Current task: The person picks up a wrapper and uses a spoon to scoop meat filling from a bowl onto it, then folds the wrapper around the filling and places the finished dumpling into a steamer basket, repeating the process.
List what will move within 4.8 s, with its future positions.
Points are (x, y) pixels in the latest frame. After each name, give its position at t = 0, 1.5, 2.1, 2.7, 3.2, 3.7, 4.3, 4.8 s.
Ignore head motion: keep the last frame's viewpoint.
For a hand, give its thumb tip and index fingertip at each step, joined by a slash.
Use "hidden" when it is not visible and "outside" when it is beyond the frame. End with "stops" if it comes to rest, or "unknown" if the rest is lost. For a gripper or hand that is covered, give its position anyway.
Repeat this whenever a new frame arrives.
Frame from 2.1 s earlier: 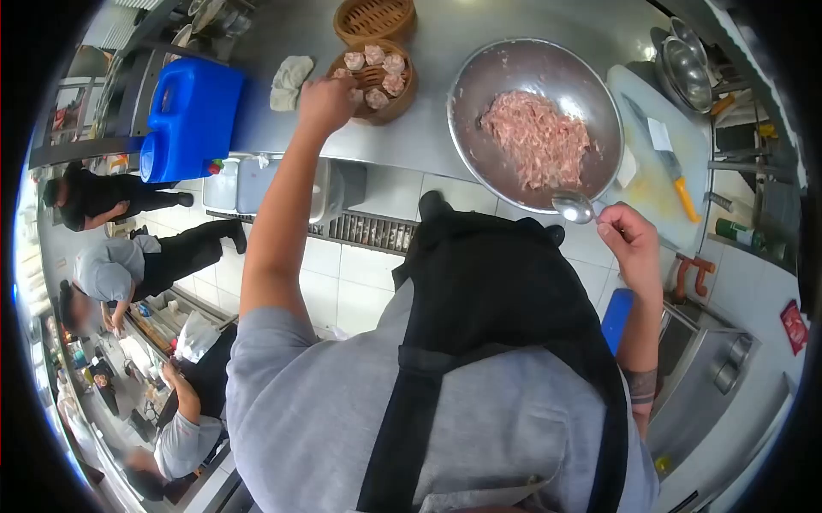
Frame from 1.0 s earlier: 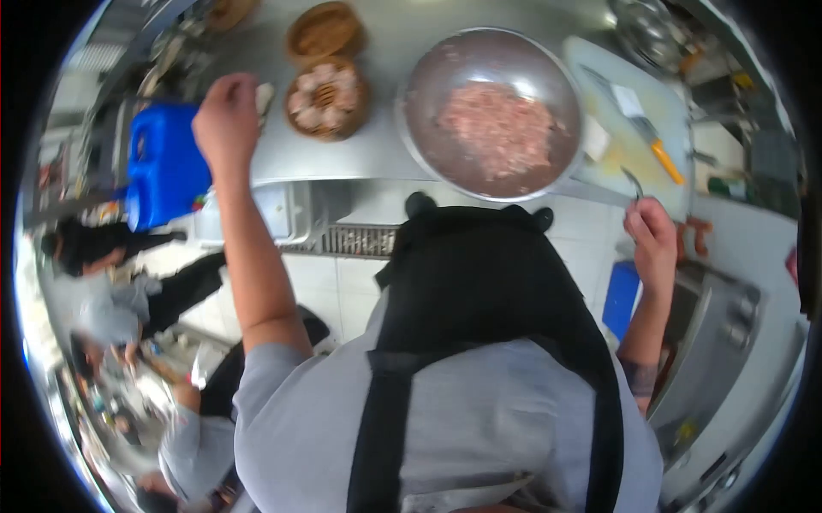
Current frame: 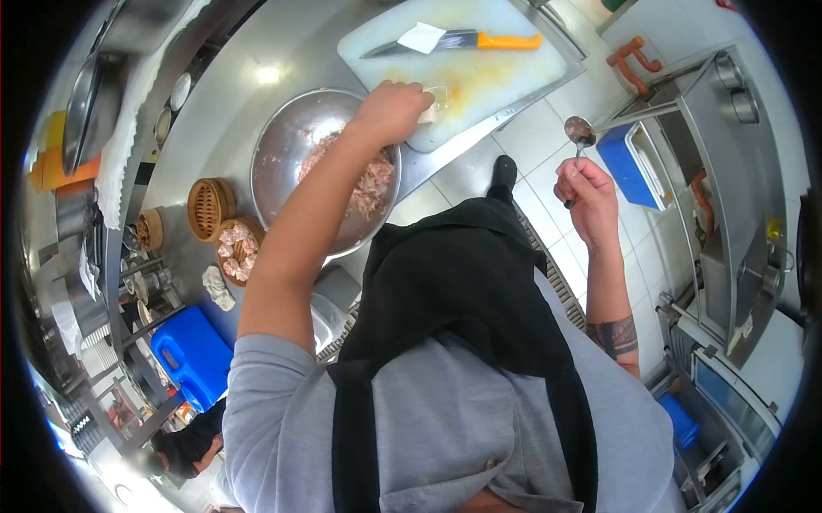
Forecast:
metal spoon: (579, 139) (344, 74) (285, 218) (277, 210) (314, 199) (336, 214) (345, 219) (328, 226)
square dumpling wrapper: (429, 108) (337, 144) (303, 208) (307, 228) (294, 234) stops
left hand: (409, 114)/(419, 110) (302, 168)/(287, 149) (301, 215)/(294, 197) (319, 226)/(304, 203) (297, 231)/(287, 226) stops
right hand: (571, 165)/(562, 173) (351, 143)/(350, 136) (290, 219)/(283, 202) (289, 232)/(294, 221) (351, 197)/(336, 189) (352, 217)/(355, 211) (365, 228)/(368, 221) (357, 216)/(348, 219)

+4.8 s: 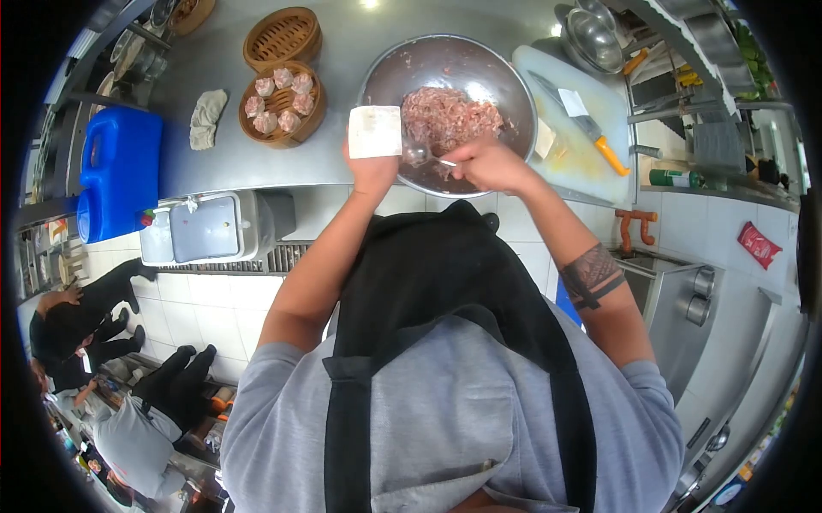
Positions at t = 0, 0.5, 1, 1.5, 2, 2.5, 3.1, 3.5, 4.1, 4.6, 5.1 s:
metal spoon: (426, 156) (441, 129) (448, 144) (444, 157) (427, 168) (467, 108) (440, 91) (484, 87) (299, 152) (231, 325) (341, 118)
square dumpling wrapper: (375, 132) (375, 129) (388, 133) (387, 135) (381, 126) (425, 119) (396, 113) (404, 117) (298, 183) (250, 321) (324, 155)
left hand: (392, 132)/(384, 118) (393, 129)/(384, 115) (404, 134)/(398, 121) (402, 134)/(398, 121) (395, 125)/(395, 111) (454, 116)/(451, 98) (443, 125)/(430, 114) (447, 136)/(438, 117) (346, 171)/(307, 132) (287, 299)/(221, 281) (369, 149)/(313, 99)
right hand: (467, 173)/(448, 167) (469, 155)/(469, 154) (469, 166)/(463, 161) (469, 178)/(468, 175) (466, 181)/(448, 176) (512, 141)/(489, 120) (507, 141)/(483, 112) (561, 139)/(534, 101) (417, 131)/(354, 111) (279, 252)/(237, 288) (458, 117)/(403, 87)

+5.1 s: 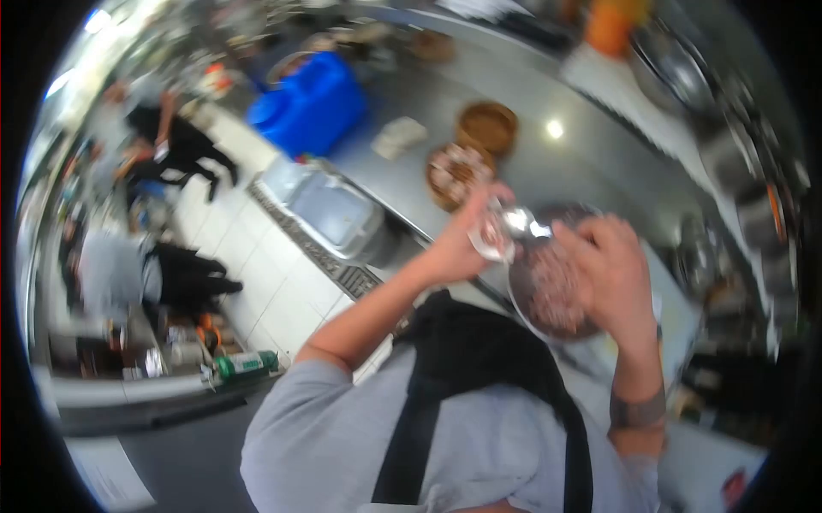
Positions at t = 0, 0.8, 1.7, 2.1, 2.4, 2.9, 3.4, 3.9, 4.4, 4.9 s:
metal spoon: (527, 226) (610, 273) (614, 290) (606, 297) (621, 293) (630, 303) (629, 300) (642, 295) (621, 317) (614, 314)
square dumpling wrapper: (492, 236) (582, 258) (586, 276) (580, 287) (579, 273) (584, 272) (585, 278) (588, 286) (577, 290) (571, 303)
left hand: (517, 251)/(509, 200) (594, 293)/(606, 245) (592, 300)/(608, 258) (583, 311)/(600, 275) (589, 295)/(600, 263) (596, 297)/(606, 266) (592, 314)/(610, 277) (597, 318)/(606, 293) (589, 331)/(600, 306) (580, 337)/(598, 311)
right hand: (578, 264)/(565, 232) (643, 319)/(641, 295) (644, 343)/(640, 311) (627, 334)/(630, 316) (654, 343)/(653, 314) (665, 346)/(662, 326) (662, 345)/(657, 327) (680, 343)/(676, 321) (657, 354)/(656, 337) (653, 348)/(650, 333)

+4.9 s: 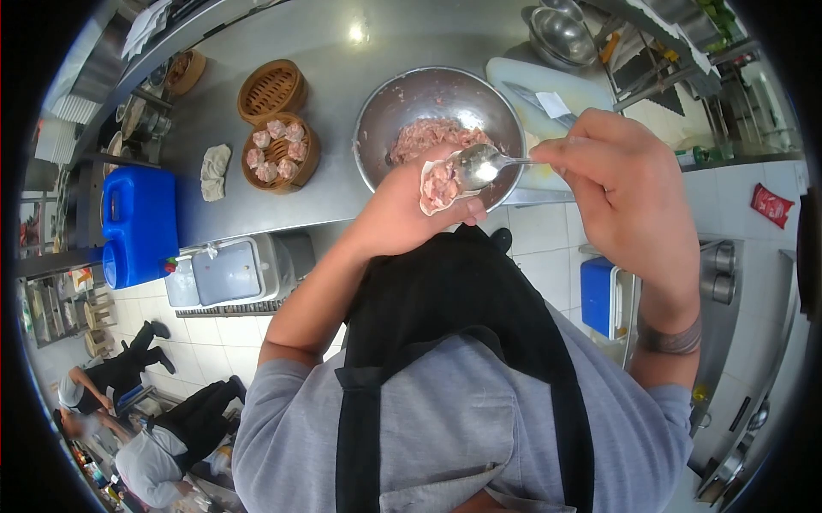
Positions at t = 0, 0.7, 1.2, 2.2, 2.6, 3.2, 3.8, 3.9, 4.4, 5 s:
metal spoon: (488, 164) (481, 180) (478, 183) (518, 139) (531, 110) (447, 111) (461, 78) (465, 66) (500, 59) (485, 148)
square dumpling wrapper: (442, 185) (446, 192) (439, 196) (421, 168) (400, 165) (425, 189) (433, 188) (434, 188) (435, 176) (418, 163)
left hand: (481, 210)/(481, 167) (489, 240)/(487, 168) (480, 241)/(478, 166) (469, 183)/(458, 152) (454, 179)/(425, 127) (467, 202)/(452, 146) (478, 213)/(466, 171) (478, 212)/(466, 172) (481, 193)/(463, 157) (477, 176)/(447, 142)
right hand: (575, 163)/(555, 150) (575, 193)/(545, 166) (582, 181)/(548, 162) (605, 162)/(581, 135) (535, 171)/(529, 154) (465, 188)/(467, 186) (474, 170)/(477, 171) (473, 163)/(474, 165) (503, 142)/(485, 138) (562, 168)/(545, 150)

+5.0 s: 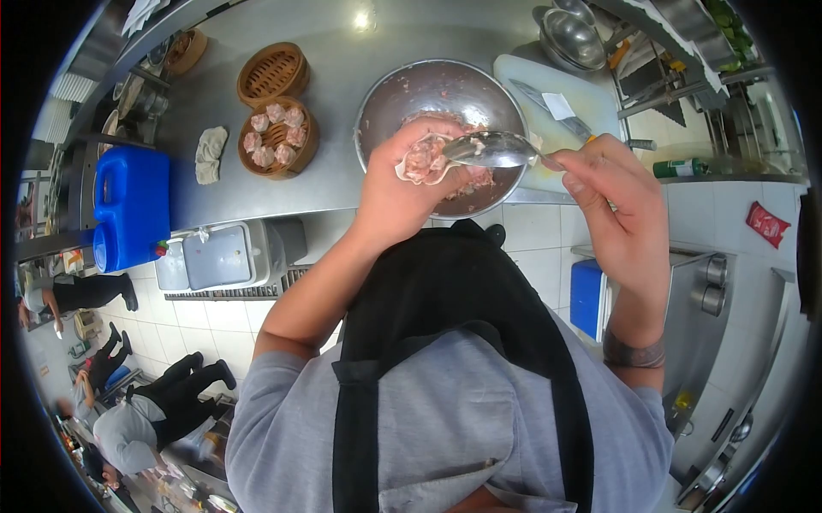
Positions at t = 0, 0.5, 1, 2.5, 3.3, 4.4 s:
metal spoon: (498, 150) (490, 134) (494, 132) (483, 186) (483, 189) (490, 177)
square dumpling wrapper: (425, 159) (424, 149) (416, 157) (420, 153) (462, 171) (479, 164)
left hand: (485, 176)/(456, 139) (476, 158)/(454, 130) (472, 158)/(470, 146) (478, 165)/(450, 162) (503, 214)/(493, 188) (528, 201)/(527, 126)
right hand: (575, 177)/(559, 158) (573, 172)/(558, 150) (573, 170)/(563, 152) (511, 200)/(507, 188) (518, 191)/(513, 182) (524, 190)/(520, 178)

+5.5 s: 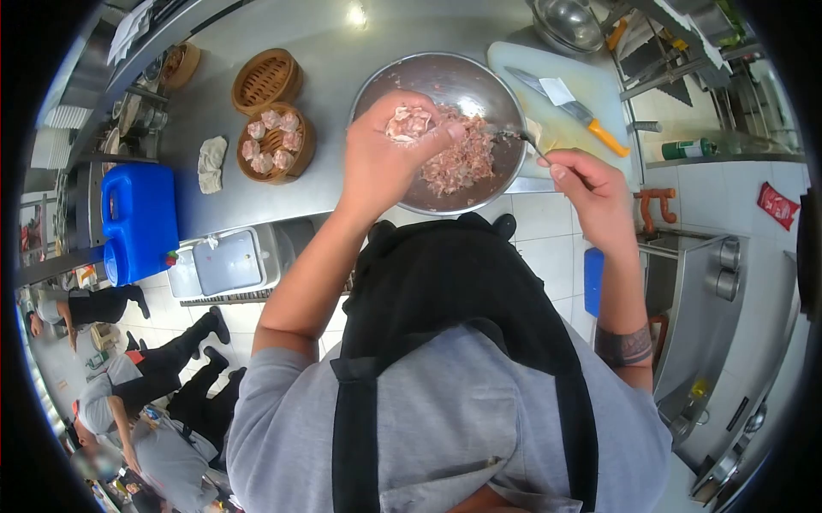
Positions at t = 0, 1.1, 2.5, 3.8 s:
metal spoon: (511, 135) (474, 122) (474, 165) (459, 156)
square dumpling wrapper: (410, 123) (423, 134) (436, 148) (419, 148)
left hand: (448, 131)/(433, 117) (471, 147)/(457, 129) (486, 185)/(484, 153) (386, 186)/(438, 113)
right hand: (554, 169)/(545, 159) (590, 166)/(548, 131) (512, 176)/(501, 163) (507, 164)/(492, 150)

